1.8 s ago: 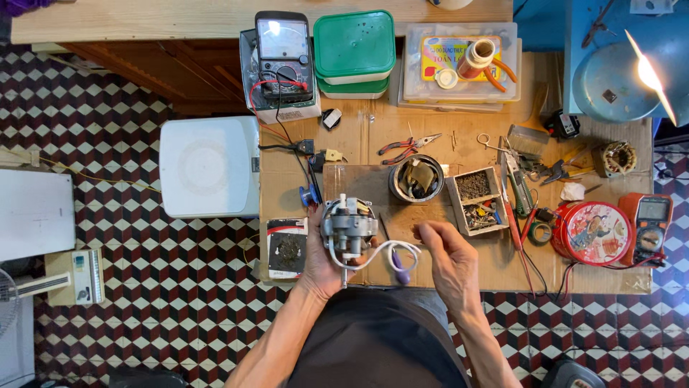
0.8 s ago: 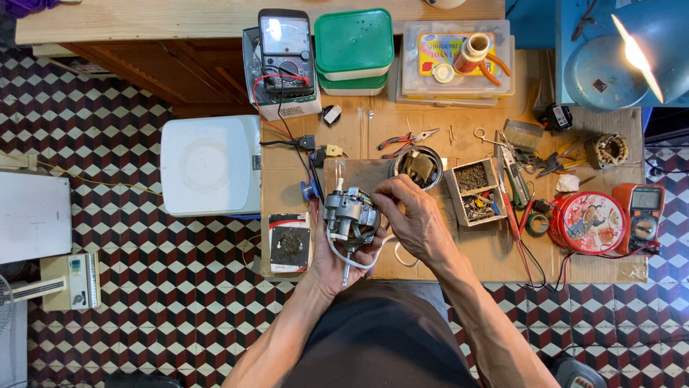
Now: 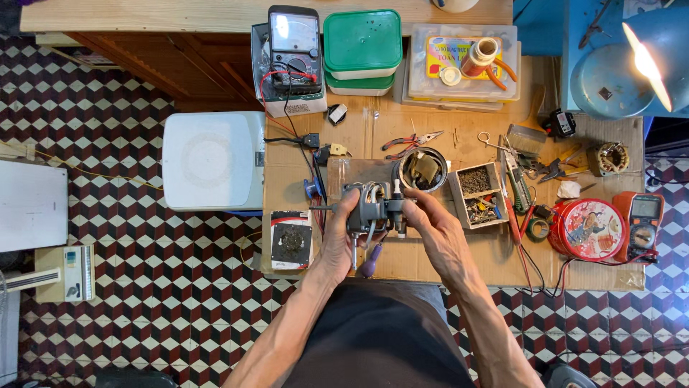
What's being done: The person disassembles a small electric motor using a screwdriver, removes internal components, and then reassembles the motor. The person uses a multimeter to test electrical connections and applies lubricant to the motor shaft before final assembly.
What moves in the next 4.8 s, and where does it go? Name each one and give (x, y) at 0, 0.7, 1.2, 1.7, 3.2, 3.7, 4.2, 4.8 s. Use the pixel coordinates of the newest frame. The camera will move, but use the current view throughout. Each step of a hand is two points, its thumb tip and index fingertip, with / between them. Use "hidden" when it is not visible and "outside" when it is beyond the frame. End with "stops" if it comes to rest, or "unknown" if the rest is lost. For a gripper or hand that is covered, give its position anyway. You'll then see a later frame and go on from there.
gray electric fan motor: (372, 209) (374, 209) (389, 212) (392, 214) (339, 215) (348, 220) (344, 223) (309, 210)
left hand: (352, 192)/(376, 204) (364, 198)/(379, 206) (360, 193)/(381, 194) (373, 196)/(380, 190) (268, 218)/(339, 192) (279, 226)/(345, 204) (283, 220)/(340, 199) (280, 210)/(309, 195)
right hand: (410, 207)/(406, 194) (410, 211)/(411, 195) (411, 220)/(410, 190) (411, 222)/(411, 192) (429, 195)/(412, 206) (437, 201)/(424, 209) (426, 206)/(413, 213) (380, 264)/(383, 269)

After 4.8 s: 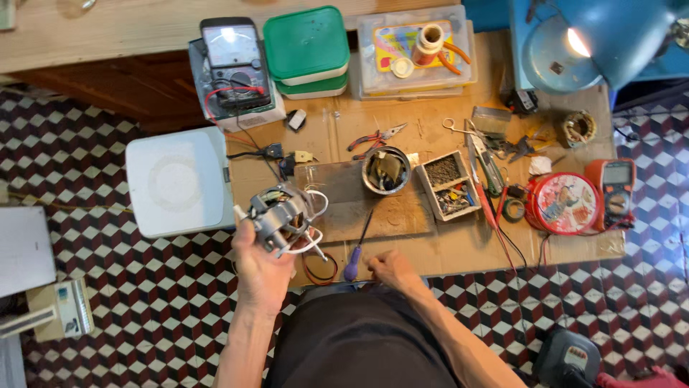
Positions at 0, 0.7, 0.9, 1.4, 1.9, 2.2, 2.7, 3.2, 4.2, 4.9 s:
gray electric fan motor: (279, 220) (321, 205) (329, 195) (341, 197) (346, 192) (353, 190) (354, 188) (353, 188) (356, 192) (357, 194)
purple-handled screwdriver: (358, 247) (375, 247) (386, 242) (319, 216) (333, 201) (355, 208) (357, 209) (352, 205) (337, 201) (317, 193)
left hand: (245, 226)/(280, 204) (343, 218)/(298, 186) (353, 213)/(311, 179) (365, 217)/(330, 176) (372, 220)/(335, 172) (363, 229)/(340, 168) stops
right hand: (369, 259)/(373, 264) (393, 262)/(394, 260) (432, 272)/(433, 259) (398, 259)/(401, 243) (395, 254)/(398, 241) (398, 259)/(401, 245) (394, 256)/(396, 242) (392, 255)/(393, 242) (392, 251)/(394, 237) (395, 244)/(394, 224)

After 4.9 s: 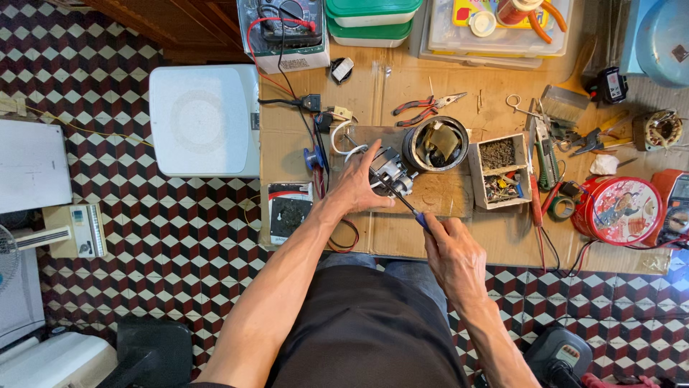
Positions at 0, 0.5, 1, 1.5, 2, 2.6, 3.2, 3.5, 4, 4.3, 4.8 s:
purple-handled screwdriver: (416, 213) (415, 214) (418, 213) (408, 204) (409, 205) (410, 206) (404, 200) (408, 209) (422, 224) (401, 197) (400, 197)
right hand: (424, 235)/(427, 214) (421, 229)/(433, 225) (415, 220)/(426, 226) (405, 206)/(412, 214) (403, 207)/(416, 212) (404, 208)/(414, 210) (404, 202)/(408, 205) (399, 205)/(407, 213) (400, 200)/(402, 209) (400, 194)/(406, 201) (395, 200)/(401, 201)

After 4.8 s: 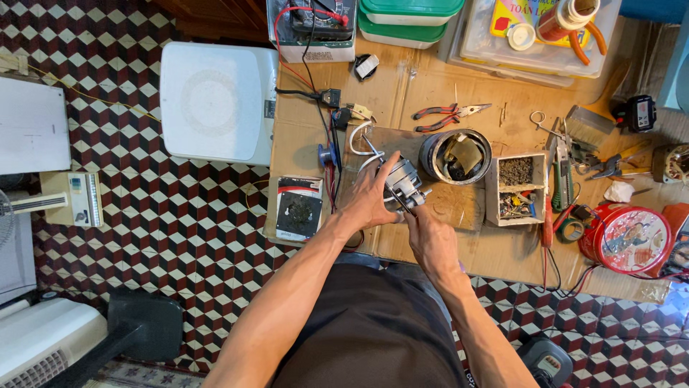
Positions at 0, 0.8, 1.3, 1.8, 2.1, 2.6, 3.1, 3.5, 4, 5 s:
gray electric fan motor: (402, 181) (402, 183) (402, 182) (401, 183) (400, 181) (393, 185) (377, 188) (376, 185) (377, 185) (394, 191)
purple-handled screwdriver: (411, 213) (430, 232) (430, 233) (430, 248) (430, 257) (430, 273) (401, 189) (397, 185) (395, 181) (445, 262)
left hand: (402, 222)/(395, 152) (401, 225)/(395, 154) (400, 224)/(394, 156) (404, 225)/(396, 155) (411, 220)/(390, 151) (409, 213)/(383, 158) (351, 166)/(336, 142) (357, 154)/(345, 151) (360, 155)/(360, 154) (421, 218)/(380, 158)
right hand: (407, 216)/(412, 217) (406, 213)/(410, 216) (404, 212)/(409, 218) (402, 207)/(404, 226) (407, 208)/(408, 225) (420, 283)/(416, 272) (381, 199)/(408, 173) (378, 202)/(399, 171) (376, 198)/(399, 170) (441, 274)/(446, 259)

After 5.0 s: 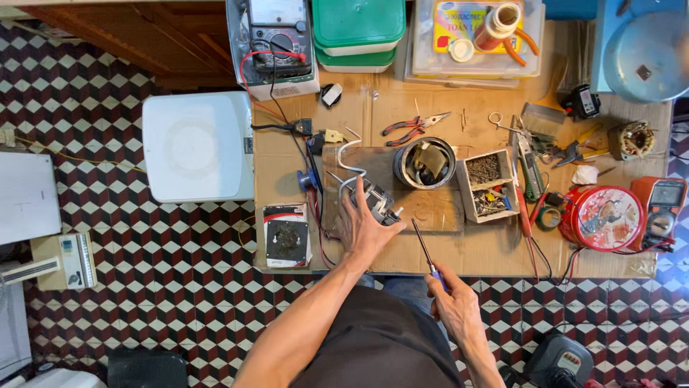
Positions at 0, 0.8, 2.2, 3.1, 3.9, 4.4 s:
gray electric fan motor: (374, 205) (350, 212) (360, 210) (360, 210) (349, 199) (347, 203)
purple-handled screwdriver: (432, 266) (437, 267) (428, 257) (428, 259) (429, 267) (414, 254)
left hand: (403, 227)/(357, 176) (281, 202)/(351, 176) (346, 196)/(340, 176) (343, 193)/(342, 177) (325, 185)/(349, 181) (320, 187)/(346, 185)
right hand: (429, 278)/(432, 263) (441, 296)/(448, 266) (431, 283)/(437, 254) (433, 282)/(439, 256) (437, 283)/(438, 262) (423, 269)/(424, 246)

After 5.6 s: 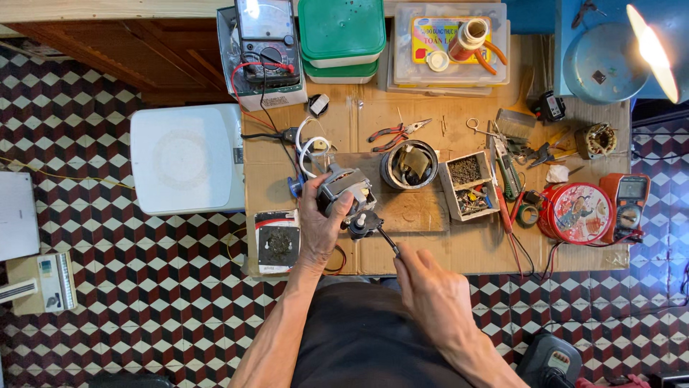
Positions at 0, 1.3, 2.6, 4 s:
gray electric fan motor: (348, 198) (358, 187) (372, 176) hidden
purple-handled screwdriver: (397, 253) (422, 227) (391, 212) hidden
left hand: (349, 195)/(336, 178) (365, 177)/(344, 174) (339, 201)/(339, 200) (423, 215)/(427, 213)
right hand: (399, 265)/(400, 248) (384, 220)/(387, 210) (384, 210)/(394, 213) (457, 292)/(463, 273)

